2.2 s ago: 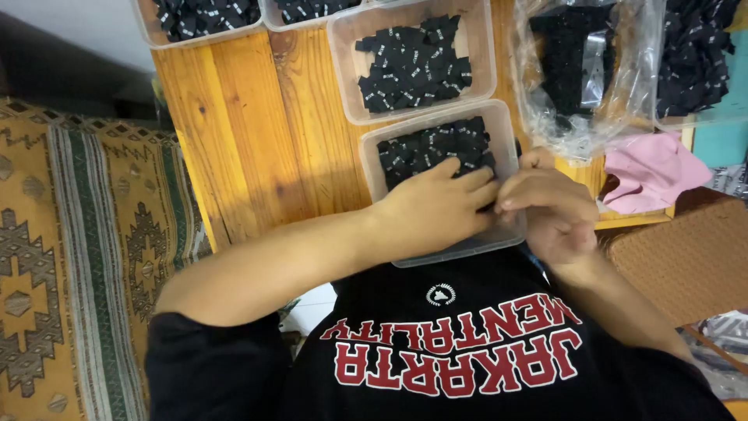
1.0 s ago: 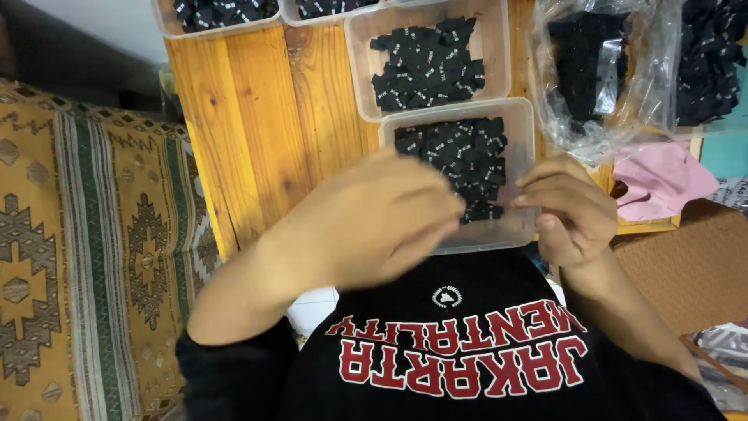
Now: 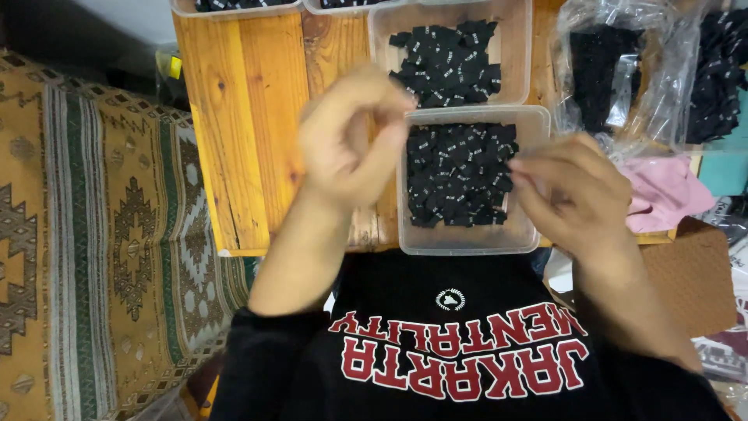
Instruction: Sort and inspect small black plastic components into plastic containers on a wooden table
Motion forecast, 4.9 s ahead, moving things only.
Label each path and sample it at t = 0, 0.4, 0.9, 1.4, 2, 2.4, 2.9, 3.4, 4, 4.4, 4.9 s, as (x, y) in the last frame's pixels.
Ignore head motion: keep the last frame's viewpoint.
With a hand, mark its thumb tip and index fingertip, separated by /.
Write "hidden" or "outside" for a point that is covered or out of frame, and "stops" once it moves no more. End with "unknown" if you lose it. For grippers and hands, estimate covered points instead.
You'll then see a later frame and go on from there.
bunch of small black size labels: hidden hidden hidden (457, 163) (442, 135) (424, 134) (423, 128) (421, 129) (444, 148) (445, 167) (442, 159)
left hand: (402, 126)/(410, 126) (399, 105)/(406, 106) (392, 112)/(400, 111) (433, 143)/(432, 146) (434, 141)/(439, 134) (424, 133)/(428, 125) (421, 130)/(425, 116) (422, 135)/(418, 125) (437, 149)/(451, 143) (444, 172)/(445, 165) (444, 166)/(442, 158)
right hand: (515, 175)/(516, 168) (555, 152)/(546, 148) (484, 189)/(479, 192) (459, 178)/(458, 161) (453, 163)/(462, 151) (446, 188)/(446, 183) (453, 180)/(450, 177) (444, 187)/(446, 189) (466, 182)/(460, 168) (464, 178)/(480, 161) (466, 180)/(465, 153)

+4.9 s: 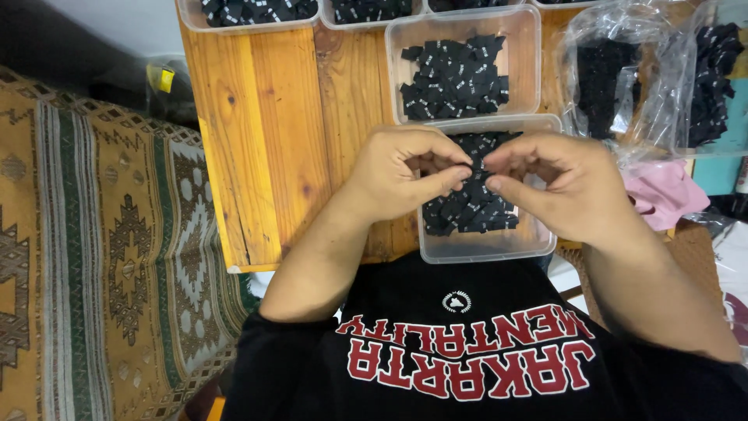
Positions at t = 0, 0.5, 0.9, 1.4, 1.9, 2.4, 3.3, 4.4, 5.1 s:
bunch of small black size labels: (470, 167) (470, 166) (477, 171) (472, 170) (448, 127) (442, 118) (457, 168) (457, 147) (469, 164)
left hand: (472, 174)/(470, 167) (470, 168)/(474, 160) (471, 171)/(476, 164) (475, 180)/(475, 153) (441, 132)/(447, 102) (432, 124)/(436, 95) (444, 148)/(469, 128) (438, 137)/(462, 115) (457, 169)/(478, 133)
right hand: (488, 187)/(488, 161) (496, 208)/(498, 167) (485, 178)/(488, 168) (483, 182)/(483, 180) (478, 190)/(473, 183) (482, 204)/(483, 206) (483, 172)/(473, 161) (498, 218)/(498, 219) (472, 177)/(484, 173)

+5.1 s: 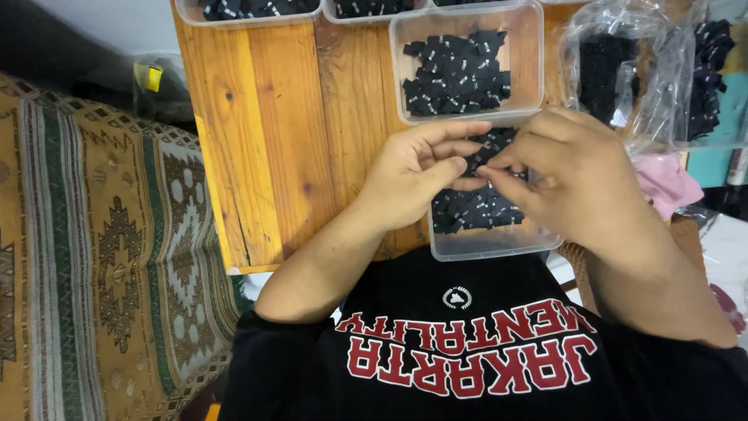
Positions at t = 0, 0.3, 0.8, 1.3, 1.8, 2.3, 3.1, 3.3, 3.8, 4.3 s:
left hand: (467, 163)/(488, 127) (463, 150)/(484, 119) (465, 151)/(482, 122) (466, 149)/(483, 119) (456, 147)/(482, 120) (457, 148)/(481, 121) (458, 144)/(482, 118) (458, 145)/(480, 119) (460, 147)/(481, 120) (457, 141)/(478, 117)
right hand: (484, 171)/(495, 167) (515, 214)/(502, 208) (505, 204)/(507, 207) (505, 221)/(510, 220) (476, 163)/(481, 157) (506, 216)/(504, 222) (485, 220)/(488, 222) (485, 222)/(489, 222) (505, 225)/(515, 225) (523, 217)/(515, 215)

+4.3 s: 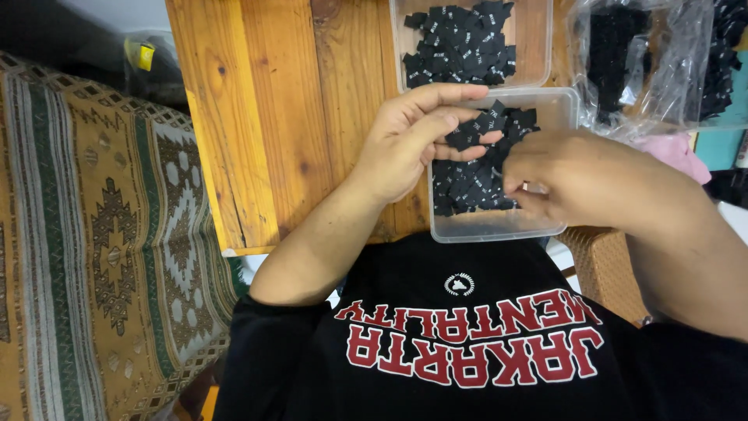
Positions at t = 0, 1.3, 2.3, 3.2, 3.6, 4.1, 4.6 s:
left hand: (460, 117)/(483, 91) (463, 123)/(480, 89) (464, 124)/(481, 90) (465, 122)/(483, 92) (464, 121)/(481, 90) (465, 126)/(485, 94) (482, 143)/(484, 91)
right hand: (526, 199)/(518, 197) (526, 200)/(530, 183) (513, 208)/(529, 213) (511, 189)/(481, 159) (514, 177)/(502, 173) (520, 188)/(529, 175) (487, 155)/(511, 134)

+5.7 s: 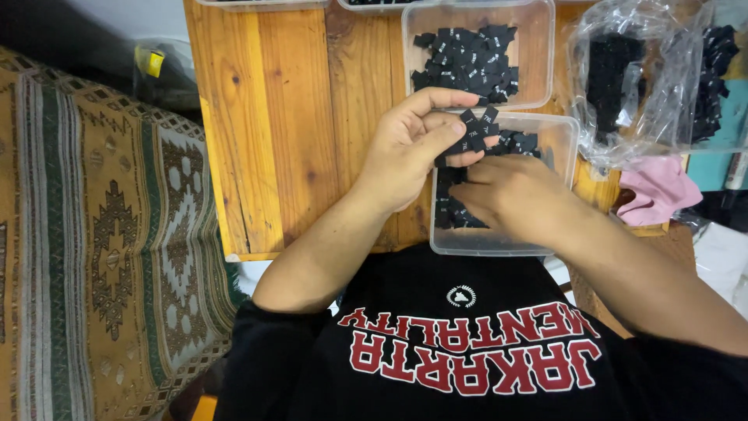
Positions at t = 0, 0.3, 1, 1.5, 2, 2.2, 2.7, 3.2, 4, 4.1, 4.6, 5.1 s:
left hand: (467, 125)/(478, 95) (469, 131)/(483, 109) (477, 149)/(483, 108) (467, 134)/(480, 107) (470, 135)/(482, 105) (472, 137)/(483, 107) (471, 135)/(482, 106) (470, 136)/(482, 105) (472, 134)/(484, 105) (471, 134)/(484, 105) (472, 134)/(484, 104) (465, 130)/(478, 101)
right hand: (457, 192)/(461, 198) (487, 189)/(492, 187) (513, 165)/(512, 164) (547, 218)/(550, 216) (507, 213)/(514, 220) (513, 222)/(518, 225) (502, 196)/(502, 193) (489, 206)/(501, 211) (498, 200)/(476, 195) (497, 201)/(468, 178) (500, 199)/(461, 166) (481, 171)/(485, 156)

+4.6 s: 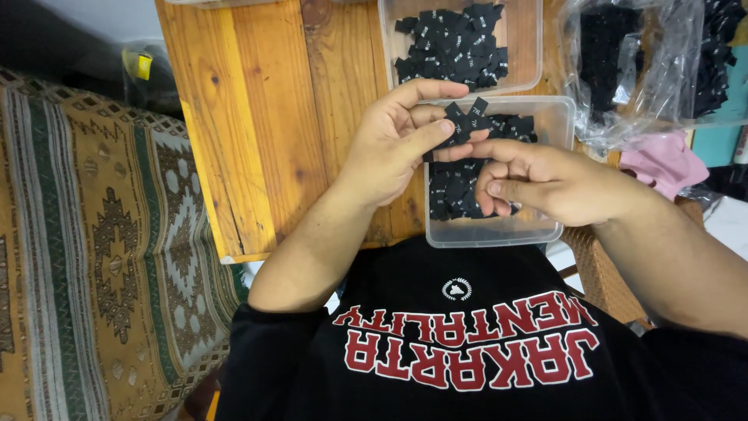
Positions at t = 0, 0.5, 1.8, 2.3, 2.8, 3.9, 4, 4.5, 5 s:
bunch of small black size labels: (463, 123) (457, 121) (467, 118) (456, 22) (510, 9) hidden hidden hidden hidden
left hand: (454, 124)/(464, 92) (446, 120)/(458, 89) (454, 130)/(463, 98) (448, 26)/outside (503, 11)/outside (407, 60)/(419, 54) stops
right hand: (489, 190)/(447, 157) (470, 161)/(474, 144) (465, 142)/(493, 147) (556, 137)/(566, 140) (553, 149)/(559, 151) (475, 162)/(467, 123) (473, 168)/(461, 130) (478, 181)/(493, 174) (481, 175)/(479, 163)

